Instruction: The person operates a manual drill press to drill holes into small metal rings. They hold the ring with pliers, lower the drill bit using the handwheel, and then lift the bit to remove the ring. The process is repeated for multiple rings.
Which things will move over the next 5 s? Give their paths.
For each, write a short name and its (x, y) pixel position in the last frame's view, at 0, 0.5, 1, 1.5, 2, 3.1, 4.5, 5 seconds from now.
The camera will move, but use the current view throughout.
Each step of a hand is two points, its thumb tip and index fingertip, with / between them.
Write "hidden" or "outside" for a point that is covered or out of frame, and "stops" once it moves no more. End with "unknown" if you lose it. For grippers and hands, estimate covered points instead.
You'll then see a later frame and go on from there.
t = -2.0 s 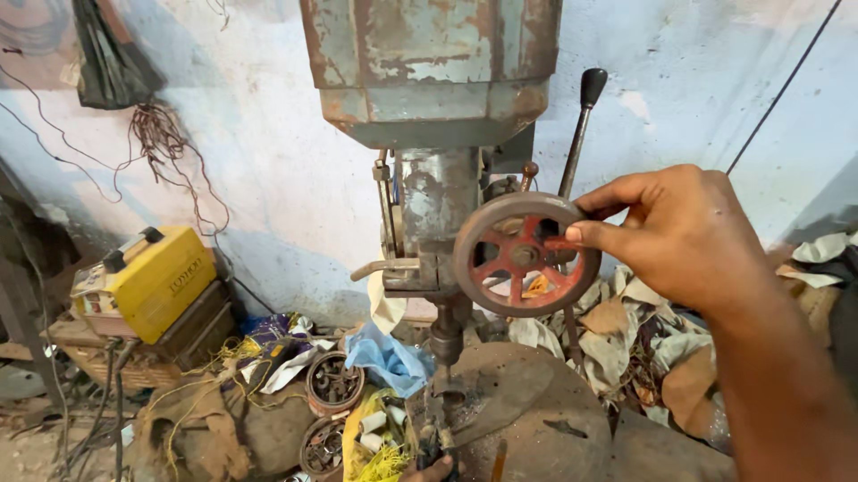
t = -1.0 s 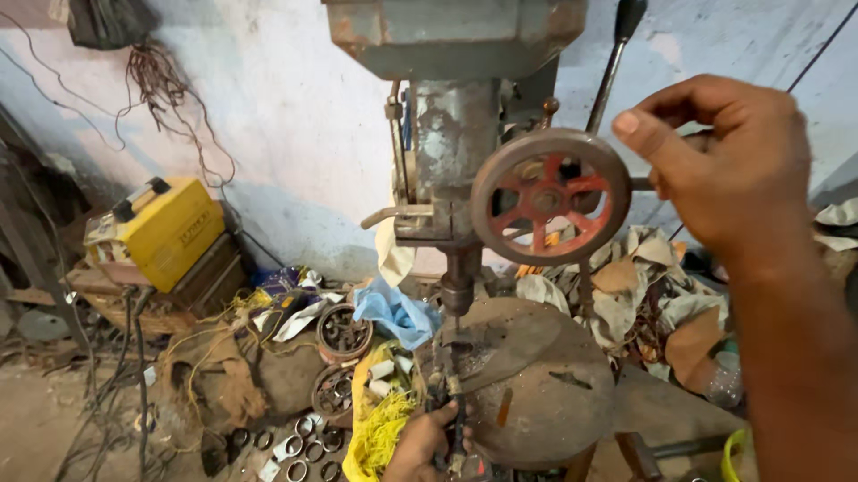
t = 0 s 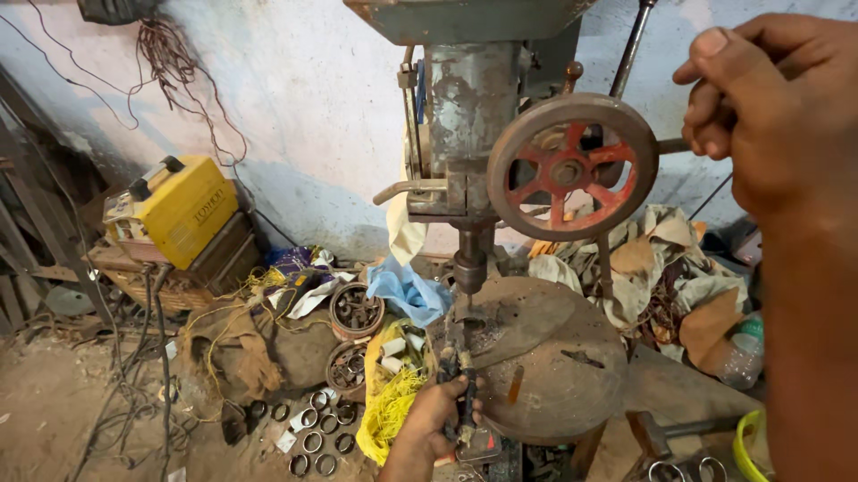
drill press feed lever: (674, 145) (674, 153) (671, 159) (672, 158) (676, 151) (678, 132) (628, 258) (638, 253)
left hand: (471, 368)/(483, 369) (471, 367)/(483, 369) (468, 372)/(478, 371) (467, 373)/(477, 373) (466, 376)/(476, 378) stops
right hand: (707, 46)/(691, 76) (707, 56)/(689, 90) (707, 68)/(687, 100) (707, 72)/(689, 101) (720, 60)/(696, 93) (726, 27)/(706, 61) (666, 262)/(649, 267) (685, 298)/(667, 302)

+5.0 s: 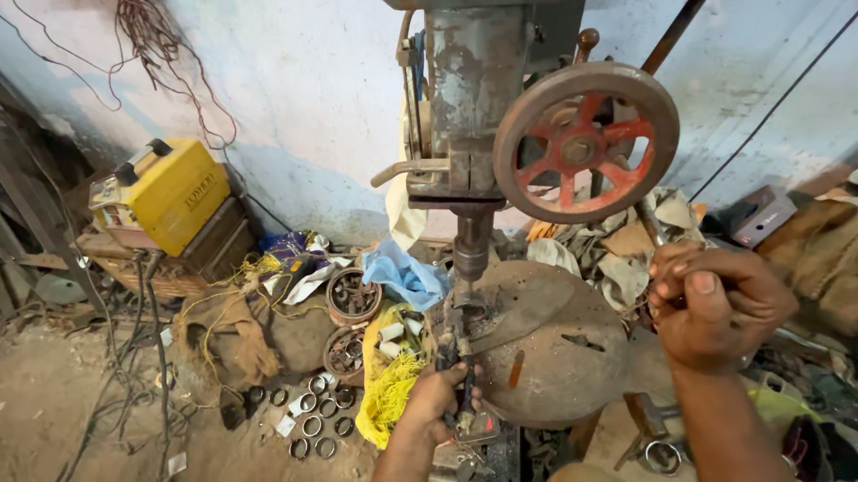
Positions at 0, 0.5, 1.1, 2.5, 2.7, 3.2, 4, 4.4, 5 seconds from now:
left hand: (468, 359)/(478, 361) (467, 355)/(481, 362) (472, 353)/(481, 360) (466, 372)/(482, 350) (466, 372)/(482, 351) (465, 375)/(480, 352) (464, 380)/(479, 355) stops
right hand: (700, 273)/(680, 278) (697, 263)/(663, 258) (584, 302)/(572, 267) (588, 270)/(600, 261) (590, 267)/(600, 256) (590, 267)/(599, 256) (593, 270)/(603, 261) (588, 274)/(600, 262) (606, 311)/(596, 279)

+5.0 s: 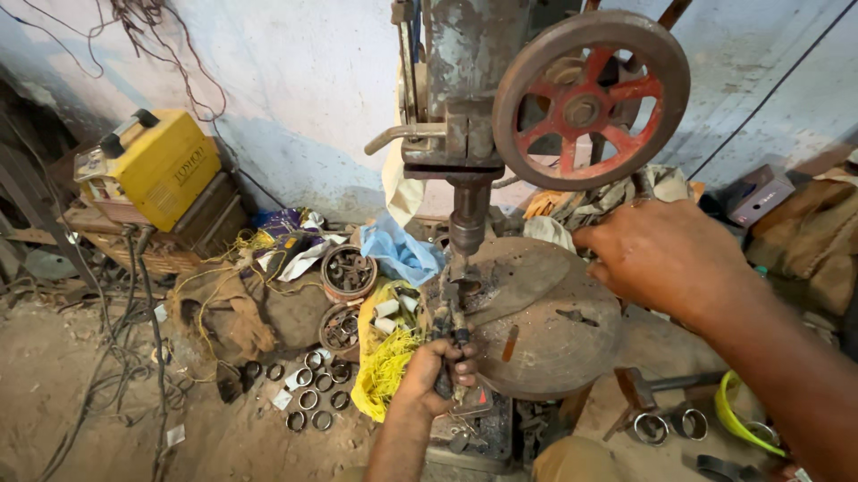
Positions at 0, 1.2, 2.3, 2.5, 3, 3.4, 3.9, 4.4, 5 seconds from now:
right hand: (596, 275)/(587, 245) (582, 276)/(585, 238) (581, 274)/(583, 236) (579, 274)/(583, 235) (579, 272)/(585, 237) (579, 271)/(587, 236) (579, 267)/(595, 240) (578, 247)/(599, 235) (576, 249)/(607, 245)

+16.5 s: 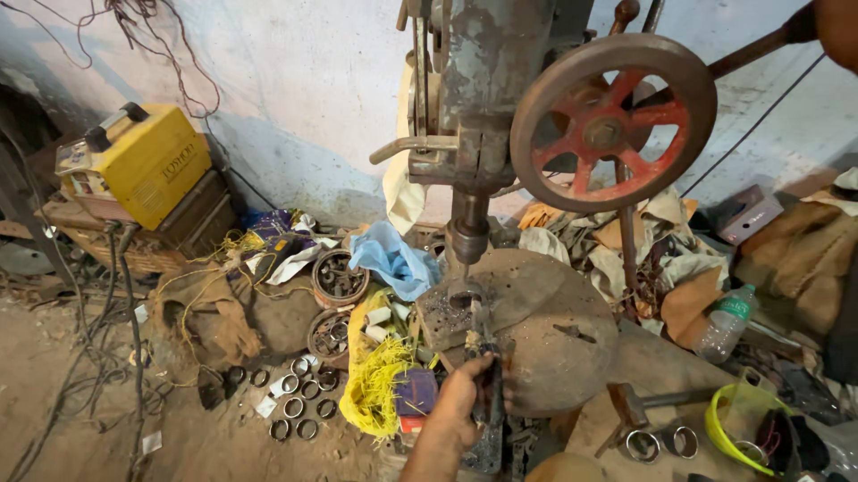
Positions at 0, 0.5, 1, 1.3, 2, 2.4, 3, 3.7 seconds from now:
drill press feed lever: hidden hidden (738, 63) (734, 79) (734, 84) (733, 89) (741, 89) (741, 90)

